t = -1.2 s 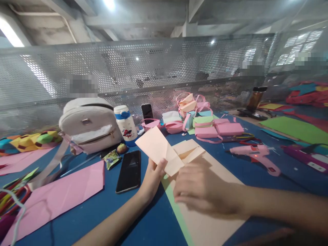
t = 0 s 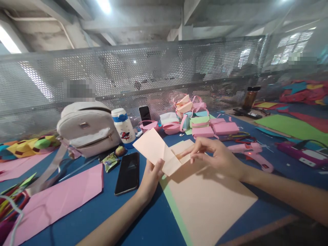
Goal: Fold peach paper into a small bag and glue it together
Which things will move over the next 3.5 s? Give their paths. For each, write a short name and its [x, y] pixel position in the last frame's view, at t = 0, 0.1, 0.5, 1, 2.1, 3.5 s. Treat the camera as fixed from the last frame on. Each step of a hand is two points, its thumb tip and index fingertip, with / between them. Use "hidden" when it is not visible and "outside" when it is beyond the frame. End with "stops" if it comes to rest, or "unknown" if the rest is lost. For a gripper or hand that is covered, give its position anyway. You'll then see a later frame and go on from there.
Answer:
folded peach paper: [165, 154] [165, 154] [163, 152] [153, 151] [157, 152] [158, 152]
left hand: [162, 156]/[159, 148] [161, 156]/[160, 148] [159, 155]/[156, 147] [151, 152]/[148, 147] [153, 153]/[152, 149] [153, 153]/[151, 147]
right hand: [190, 153]/[195, 157] [189, 167]/[196, 168] outside [181, 170]/[179, 171] [195, 188]/[189, 192] [189, 173]/[186, 174]

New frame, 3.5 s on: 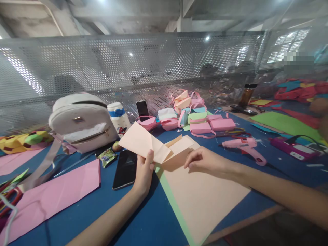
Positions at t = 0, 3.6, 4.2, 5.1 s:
folded peach paper: [156, 147] [167, 148] stops
left hand: [151, 148]/[149, 142] [163, 154]/[158, 145] [172, 160]/[162, 146] [172, 161]/[162, 147]

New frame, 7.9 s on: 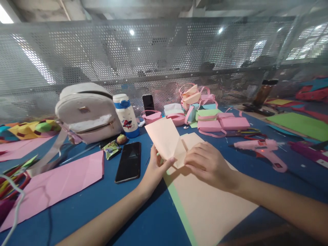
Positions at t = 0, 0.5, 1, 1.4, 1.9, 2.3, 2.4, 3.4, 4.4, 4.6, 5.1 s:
left hand: [175, 155]/[166, 142] [176, 156]/[162, 140] [176, 156]/[164, 140] [175, 155]/[164, 140] [175, 155]/[163, 140] [175, 159]/[155, 135] [180, 166]/[170, 141] [178, 166]/[181, 164] stops
right hand: [186, 163]/[187, 165] [188, 164]/[185, 166] [183, 168]/[184, 168] [183, 169]/[184, 169] [183, 169]/[185, 170] [184, 165]/[186, 165] [185, 164]/[186, 164] [189, 165]/[189, 164] [183, 166]/[181, 166] [184, 164]/[181, 167] [185, 167]/[183, 169]

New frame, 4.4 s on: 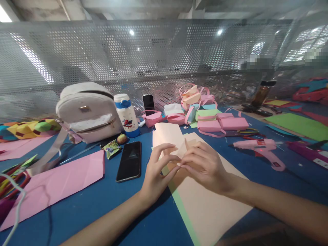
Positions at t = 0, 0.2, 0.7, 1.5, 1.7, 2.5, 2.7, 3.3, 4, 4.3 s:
folded peach paper: [174, 144] [175, 145] [174, 144] [174, 142] [174, 142] [172, 144] [172, 143] [174, 141] [180, 145] [180, 147]
left hand: [178, 164]/[180, 162] [179, 165]/[181, 162] [177, 163]/[180, 160] [177, 163]/[179, 160] [177, 163]/[179, 160] [177, 162]/[179, 161] [176, 161]/[179, 161] [172, 159]/[177, 161] [168, 163]/[172, 165] [177, 164]/[182, 161]
right hand: [184, 164]/[182, 164] [185, 163]/[182, 165] [186, 166]/[184, 167] [181, 164]/[179, 163] [182, 163]/[179, 163] [183, 164]/[183, 165] [187, 160]/[187, 162] [189, 160]/[188, 159] [197, 143]/[197, 146] [194, 148]/[194, 149]

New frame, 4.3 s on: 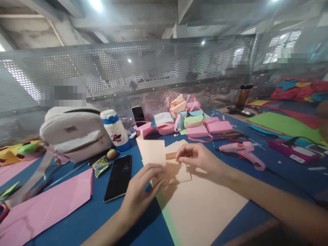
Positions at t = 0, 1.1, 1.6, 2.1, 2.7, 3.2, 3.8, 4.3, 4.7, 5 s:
folded peach paper: [164, 161] [159, 162] [160, 163] [160, 163] [159, 164] stops
left hand: [162, 177]/[166, 174] [178, 176]/[177, 180] [180, 179]/[176, 183] [187, 187]/[181, 191] [182, 185]/[180, 184] [181, 185]/[179, 187] [182, 184]/[178, 188] [179, 183]/[176, 186] stops
right hand: [177, 160]/[178, 161] [174, 181]/[174, 174] [174, 179]/[176, 177] [178, 187]/[181, 184] [178, 186]/[180, 183] [175, 187]/[180, 184] [175, 186]/[180, 183] [175, 184]/[178, 184] stops

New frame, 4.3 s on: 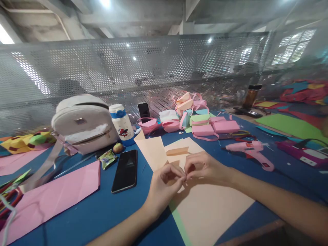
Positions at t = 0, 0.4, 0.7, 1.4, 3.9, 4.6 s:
folded peach paper: [164, 157] [163, 157] [166, 156] [161, 154] [169, 149] [179, 171]
left hand: [187, 177]/[184, 180] [187, 178]/[184, 179] [188, 179]/[185, 179] [181, 171]/[182, 174] [172, 161]/[166, 145] [162, 162]/[152, 146]
right hand: [183, 178]/[186, 178] [184, 177]/[185, 177] [183, 177]/[186, 178] [186, 160]/[183, 162] [167, 153]/[165, 160] [200, 158]/[197, 159]

